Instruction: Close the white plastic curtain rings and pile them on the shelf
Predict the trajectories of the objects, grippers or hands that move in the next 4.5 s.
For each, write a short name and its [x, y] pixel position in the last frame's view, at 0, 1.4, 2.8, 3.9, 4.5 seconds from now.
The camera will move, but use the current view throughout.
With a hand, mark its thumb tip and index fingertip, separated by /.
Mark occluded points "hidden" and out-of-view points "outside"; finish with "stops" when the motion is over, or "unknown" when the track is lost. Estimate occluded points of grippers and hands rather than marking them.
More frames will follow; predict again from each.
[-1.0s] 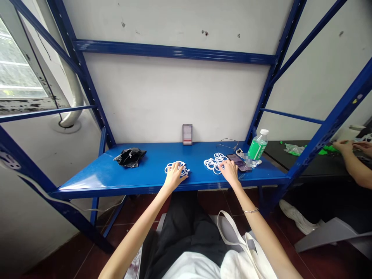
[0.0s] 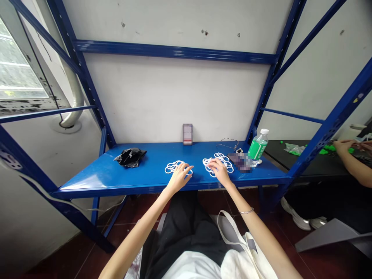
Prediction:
white plastic curtain ring: [208, 164] [193, 171] [194, 172] [170, 167] hidden
white plastic curtain ring: hidden [207, 171] hidden [207, 171] [200, 167]
left hand: [191, 173]/[195, 167] [193, 168]/[193, 174] [198, 176]/[195, 169] [182, 169]/[178, 163] [183, 170]/[179, 163]
right hand: [210, 166]/[207, 167] [207, 167]/[203, 164] [201, 171]/[200, 174] [207, 173]/[207, 175] [204, 170]/[201, 172]

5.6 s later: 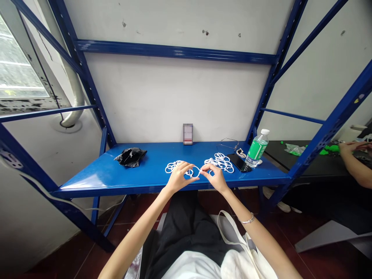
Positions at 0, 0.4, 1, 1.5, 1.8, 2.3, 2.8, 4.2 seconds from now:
white plastic curtain ring: [195, 171] [195, 173] [176, 165] hidden hidden hidden hidden hidden
white plastic curtain ring: hidden hidden hidden [214, 173] [213, 172] [206, 167] [193, 171] [173, 166]
left hand: [198, 177]/[197, 166] [199, 176]/[197, 168] [187, 166]/[183, 160] [172, 166]/[166, 164] [173, 166]/[167, 165] [183, 167]/[179, 159] [200, 176]/[198, 167] [182, 166]/[179, 161]
right hand: [201, 171]/[202, 172] [201, 171]/[203, 174] [208, 165]/[205, 164] [218, 172]/[215, 172] [216, 175]/[215, 176] [209, 170]/[207, 172] [199, 175]/[196, 175] [221, 163]/[218, 162]

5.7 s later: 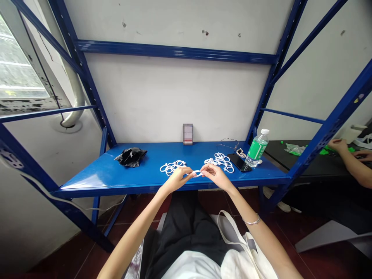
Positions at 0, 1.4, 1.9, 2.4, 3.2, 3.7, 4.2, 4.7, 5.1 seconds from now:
white plastic curtain ring: [196, 174] [195, 174] [172, 166] hidden hidden hidden hidden hidden hidden
white plastic curtain ring: hidden hidden hidden [214, 166] [202, 173] [197, 171] [194, 173] [194, 170] [193, 174]
left hand: [196, 173]/[195, 179] [201, 178]/[196, 175] [182, 167]/[177, 163] [181, 168]/[176, 163] [199, 178]/[202, 164] [200, 176]/[199, 167] [195, 166]/[190, 179] [201, 177]/[198, 167] [199, 178]/[190, 178]
right hand: [202, 171]/[201, 172] [201, 173]/[199, 177] [215, 165]/[213, 165] [212, 166]/[212, 168] [204, 167]/[202, 168] [201, 173]/[197, 166] [199, 173]/[195, 167] [202, 171]/[200, 171] [200, 173]/[201, 178]

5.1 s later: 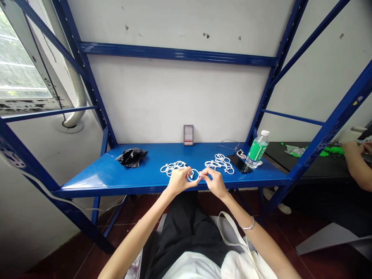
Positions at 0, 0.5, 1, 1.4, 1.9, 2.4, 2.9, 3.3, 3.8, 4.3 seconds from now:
white plastic curtain ring: [194, 175] [171, 166] hidden hidden hidden hidden hidden hidden hidden hidden
white plastic curtain ring: hidden hidden [226, 166] [215, 165] [199, 174] [199, 174] [198, 174] [197, 175] [175, 165] hidden
left hand: [199, 178]/[190, 178] [181, 167]/[175, 165] [180, 168]/[174, 163] [183, 166]/[179, 160] [203, 180]/[203, 168] [203, 180]/[201, 170] [202, 178]/[200, 169] [202, 178]/[200, 170] [179, 166]/[178, 158] [180, 168]/[180, 162]
right hand: [201, 174]/[201, 178] [224, 166]/[223, 167] [228, 168]/[227, 170] [212, 167]/[212, 167] [202, 174]/[202, 176] [204, 171]/[204, 172] [204, 170]/[204, 172] [203, 170]/[202, 172] [230, 167]/[224, 162] [229, 169]/[223, 167]

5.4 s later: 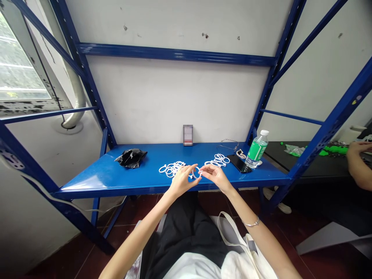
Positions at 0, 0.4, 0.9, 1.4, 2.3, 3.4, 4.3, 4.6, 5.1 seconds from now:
white plastic curtain ring: [197, 172] [198, 176] [198, 177] [188, 167] [176, 165] hidden hidden hidden hidden
white plastic curtain ring: hidden hidden hidden hidden [213, 165] [204, 178] [195, 171] [196, 173] [186, 166]
left hand: [200, 177]/[200, 165] [203, 180]/[202, 171] [203, 181]/[201, 173] [192, 171]/[191, 162] [181, 167]/[180, 160] [199, 179]/[203, 179] [198, 177]/[196, 178] [199, 178]/[196, 180] [190, 169]/[187, 171]
right hand: [202, 173]/[200, 170] [203, 171]/[201, 171] [203, 172]/[202, 174] [209, 164]/[206, 158] [212, 167]/[212, 168] [205, 171]/[202, 177] [201, 172]/[199, 169] [203, 172]/[201, 174] [207, 168]/[204, 161]

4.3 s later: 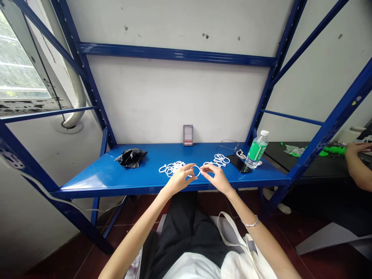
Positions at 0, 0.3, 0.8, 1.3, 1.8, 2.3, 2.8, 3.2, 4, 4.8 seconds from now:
white plastic curtain ring: [195, 171] [196, 173] [186, 166] [176, 167] hidden hidden hidden hidden hidden hidden
white plastic curtain ring: [207, 165] [207, 165] [208, 166] [208, 167] [203, 164] [196, 168] [197, 171] [197, 174] [181, 167] hidden
left hand: [198, 177]/[196, 178] [199, 178]/[196, 180] [190, 169]/[187, 172] [181, 167]/[179, 169] [191, 171]/[191, 163] [197, 172]/[196, 176] [197, 172]/[197, 168] [201, 179]/[200, 170] [187, 168]/[185, 161] [183, 169]/[180, 163]
right hand: [201, 172]/[199, 169] [203, 172]/[201, 174] [207, 168]/[204, 161] [210, 170]/[206, 168] [207, 169]/[203, 169] [201, 173]/[197, 168] [205, 171]/[200, 169] [204, 172]/[202, 173] [210, 167]/[206, 163] [209, 168]/[205, 169]

